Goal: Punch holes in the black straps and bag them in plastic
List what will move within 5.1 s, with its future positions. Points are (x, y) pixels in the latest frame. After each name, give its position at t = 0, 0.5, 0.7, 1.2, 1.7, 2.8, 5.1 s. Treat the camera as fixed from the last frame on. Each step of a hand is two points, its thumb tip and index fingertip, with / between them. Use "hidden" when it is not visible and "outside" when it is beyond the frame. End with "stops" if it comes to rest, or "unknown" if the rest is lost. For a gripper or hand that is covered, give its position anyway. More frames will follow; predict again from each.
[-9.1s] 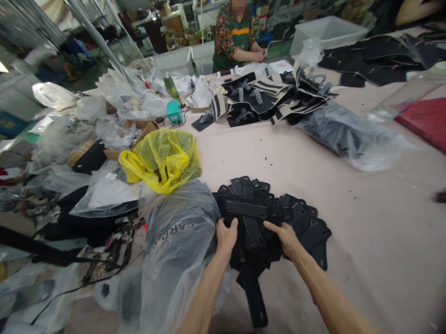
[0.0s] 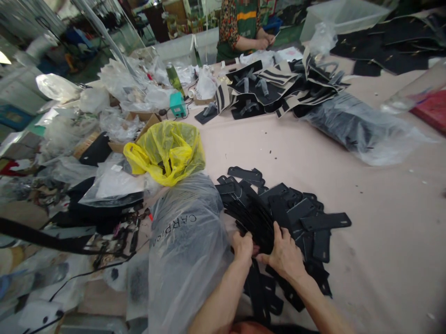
left hand: (251, 232)/(250, 234) (243, 203)/(234, 211) (241, 206)/(236, 210) (232, 195)/(230, 198) (230, 218)/(229, 222) (254, 212)/(248, 203) (240, 246)/(234, 243)
right hand: (262, 251)/(276, 223) (265, 249)/(273, 225) (264, 249)/(272, 226) (268, 249)/(272, 226) (266, 246)/(272, 224) (268, 250)/(284, 224) (270, 250)/(282, 230)

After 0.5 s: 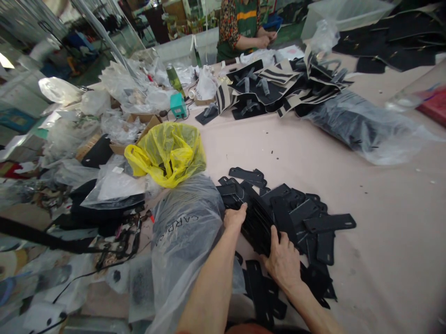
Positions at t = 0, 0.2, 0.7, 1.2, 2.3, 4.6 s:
stack of black straps: (259, 225) (259, 225) (260, 224) (262, 225) (268, 235) (267, 232)
left hand: (245, 205)/(236, 212) (242, 207)/(238, 212) (233, 196)/(231, 199) (232, 220)/(230, 224) (255, 214)/(249, 204) (242, 247)/(236, 245)
right hand: (267, 251)/(275, 227) (267, 251)/(274, 227) (270, 250)/(274, 227) (269, 248)/(275, 226) (270, 252)/(286, 225) (272, 252)/(284, 232)

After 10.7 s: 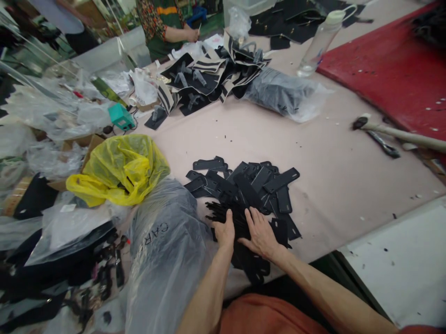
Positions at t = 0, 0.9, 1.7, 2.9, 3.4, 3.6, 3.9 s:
translucent plastic bag with black lettering: (167, 243) (167, 243) (167, 243) (164, 256) (161, 265) (166, 247) (160, 247)
stack of black straps: (238, 223) hidden (248, 213) hidden hidden hidden hidden
left hand: (229, 209)/(219, 218) (283, 215)/(284, 206) (229, 258)/(231, 254) outside (111, 259)/(125, 257) (151, 254)/(151, 267) (146, 287)/(138, 309)

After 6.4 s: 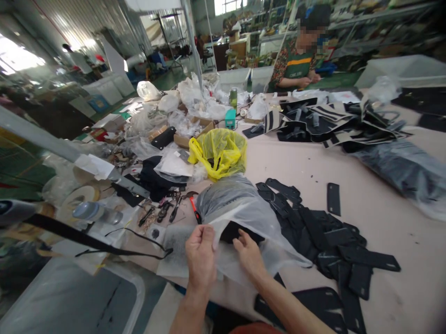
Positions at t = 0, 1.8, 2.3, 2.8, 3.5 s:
translucent plastic bag with black lettering: (236, 223) hidden hidden (233, 221) (225, 224)
loose pile of black straps: (324, 237) (331, 255) (334, 260) stops
short black strap with slots: (334, 199) (334, 199) (335, 197) (341, 197) outside
right hand: (239, 239)/(240, 233) (290, 258)/(273, 234) (334, 198)/(351, 199) (347, 199)/(347, 199) (334, 332)/(332, 329)

